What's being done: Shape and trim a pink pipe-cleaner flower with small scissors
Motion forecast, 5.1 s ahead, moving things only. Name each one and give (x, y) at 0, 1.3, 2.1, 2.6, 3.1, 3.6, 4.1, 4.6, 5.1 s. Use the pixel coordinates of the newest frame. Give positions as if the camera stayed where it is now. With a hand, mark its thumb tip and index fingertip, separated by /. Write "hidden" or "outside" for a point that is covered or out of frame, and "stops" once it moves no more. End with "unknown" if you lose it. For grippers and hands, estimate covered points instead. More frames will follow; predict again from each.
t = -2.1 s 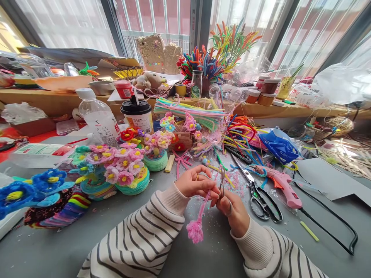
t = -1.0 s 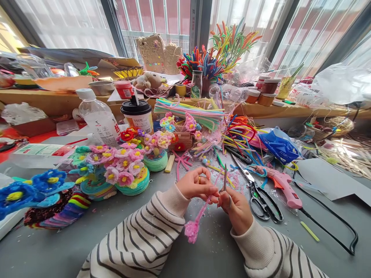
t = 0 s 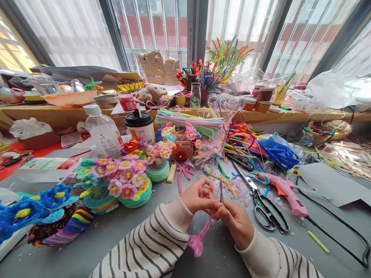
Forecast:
pink pipe-cleaner flower: (200, 237) (206, 245) (207, 246) (204, 251) (204, 251) (205, 252) (204, 253) (204, 255) (206, 250)
left hand: (221, 205)/(212, 190) (222, 205)/(215, 206) (221, 208)/(215, 207) (223, 213)/(215, 212) (223, 213)/(216, 212) (223, 214)/(217, 213) (222, 212)/(216, 211) (221, 216)/(221, 221) (219, 203)/(217, 213)
right hand: (219, 208)/(217, 221) (215, 207)/(219, 222) (217, 207)/(220, 222) (218, 208)/(217, 224) (218, 208)/(218, 224) (219, 209)/(219, 224) (223, 210)/(217, 222) (222, 208)/(220, 222) (228, 205)/(220, 217)

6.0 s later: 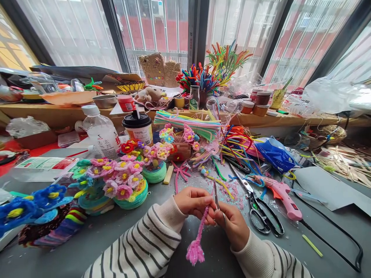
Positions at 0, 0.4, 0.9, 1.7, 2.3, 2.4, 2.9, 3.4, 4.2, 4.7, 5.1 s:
pink pipe-cleaner flower: (198, 241) (204, 241) (205, 252) (210, 249) (196, 240) (195, 242) (193, 246) (195, 248) (194, 244) (193, 243) (191, 243)
left hand: (213, 200)/(215, 208) (214, 200)/(215, 208) (215, 205)/(213, 207) (215, 202)/(210, 204) (214, 202)/(207, 204) (215, 204)/(207, 206) (215, 207)/(205, 207) (215, 210)/(206, 209) (214, 205)/(206, 206) stops
right hand: (215, 212)/(215, 225) (214, 211)/(214, 224) (218, 215)/(214, 228) (214, 212)/(213, 226) (219, 215)/(206, 224) (220, 214)/(207, 223) (216, 213)/(214, 229) (220, 216)/(210, 229) (221, 208)/(216, 225) (221, 208)/(215, 218) (220, 216)/(215, 222)

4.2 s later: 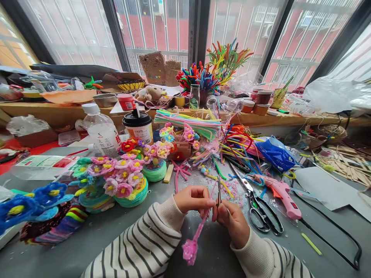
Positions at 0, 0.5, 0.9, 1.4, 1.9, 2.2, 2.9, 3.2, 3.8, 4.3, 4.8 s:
pink pipe-cleaner flower: (194, 241) (193, 240) (191, 240) (191, 238) (191, 241) (191, 241) (189, 238) (188, 240) stops
left hand: (214, 203)/(206, 204) (215, 203)/(205, 204) (216, 205)/(204, 204) (216, 203)/(203, 202) (217, 206)/(205, 206) (216, 206)/(205, 205) (214, 203)/(202, 202) (215, 204)/(202, 203) (208, 205)/(198, 201) (207, 204)/(199, 201) (209, 205)/(201, 202)
right hand: (221, 206)/(216, 222) (221, 205)/(215, 216) (220, 213)/(215, 220) (220, 206)/(218, 219) (218, 211)/(215, 222) (218, 211)/(215, 221) (221, 208)/(217, 222) (217, 211)/(219, 223) (216, 211)/(223, 224) (217, 210)/(217, 225) (214, 209)/(218, 225)

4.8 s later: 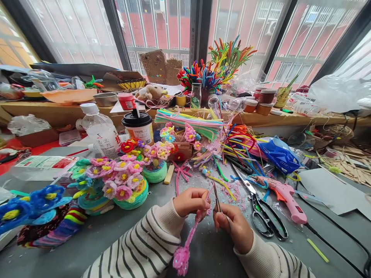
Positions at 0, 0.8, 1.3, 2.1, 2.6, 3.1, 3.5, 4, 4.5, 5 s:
pink pipe-cleaner flower: (186, 247) (199, 233) (197, 232) (197, 231) (196, 232) (197, 230) (198, 233) (206, 216) (205, 217) (207, 228)
small metal scissors: (217, 203) (225, 197) (227, 195) (229, 194) (226, 193) (226, 192) (232, 189) (237, 186) (216, 205) (216, 209)
left hand: (210, 209)/(202, 206) (216, 211)/(212, 209) (217, 211)/(213, 212) (217, 209)/(211, 210) (217, 207)/(211, 208) (217, 206)/(212, 209) (217, 209)/(214, 212) (217, 205)/(217, 208) (214, 202)/(211, 206) (217, 211)/(211, 214)
right hand: (216, 214)/(219, 229) (220, 203)/(224, 218) (227, 203)/(223, 218) (227, 201)/(225, 217) (228, 203)/(218, 213) (222, 198)/(225, 213) (220, 196)/(217, 198) (226, 188)/(221, 194) (221, 221)/(211, 224) (215, 223)/(214, 233)

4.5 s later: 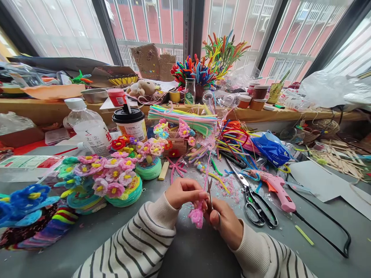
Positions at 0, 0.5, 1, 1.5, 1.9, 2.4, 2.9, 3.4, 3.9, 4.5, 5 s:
pink pipe-cleaner flower: (199, 211) (200, 221) (197, 222) (197, 222) (199, 220) (198, 223) (200, 222) (200, 222) (200, 226) stops
left hand: (207, 195)/(204, 199) (210, 204)/(205, 207) (210, 197)/(200, 206) (209, 195)/(203, 207) (209, 193)/(204, 205) (209, 195)/(204, 210) (209, 195)/(205, 209) (210, 197)/(204, 211) (210, 198)/(203, 211) (210, 201)/(204, 212) (211, 201)/(205, 214)
right hand: (214, 213)/(205, 217) (208, 215)/(208, 225) (209, 214)/(208, 229) (203, 212)/(204, 227) (203, 212)/(206, 225) (207, 213)/(206, 231) (204, 213)/(206, 227) (208, 211)/(204, 225) (209, 211)/(206, 227) stops

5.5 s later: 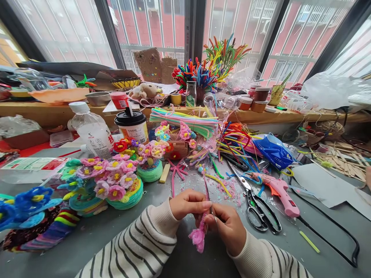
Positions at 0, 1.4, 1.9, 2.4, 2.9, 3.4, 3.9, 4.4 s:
pink pipe-cleaner flower: (200, 231) (200, 231) (200, 236) (200, 228) (194, 216) (195, 221) (199, 222) (198, 224)
small metal scissors: (210, 206) (212, 201) (212, 202) (214, 199) (211, 202) (210, 200) stops
left hand: (212, 204)/(205, 216) (211, 203)/(209, 217) (212, 209)/(206, 223) (212, 204)/(207, 211) (211, 198)/(201, 200) (212, 203)/(199, 203) (212, 201)/(201, 203) (211, 202)/(204, 205)
right hand: (205, 216)/(207, 231) (210, 212)/(204, 228) (210, 215)/(209, 233) (210, 207)/(214, 226) (212, 215)/(209, 227) (209, 217)/(210, 228) (203, 213)/(215, 225) (202, 215)/(218, 228)

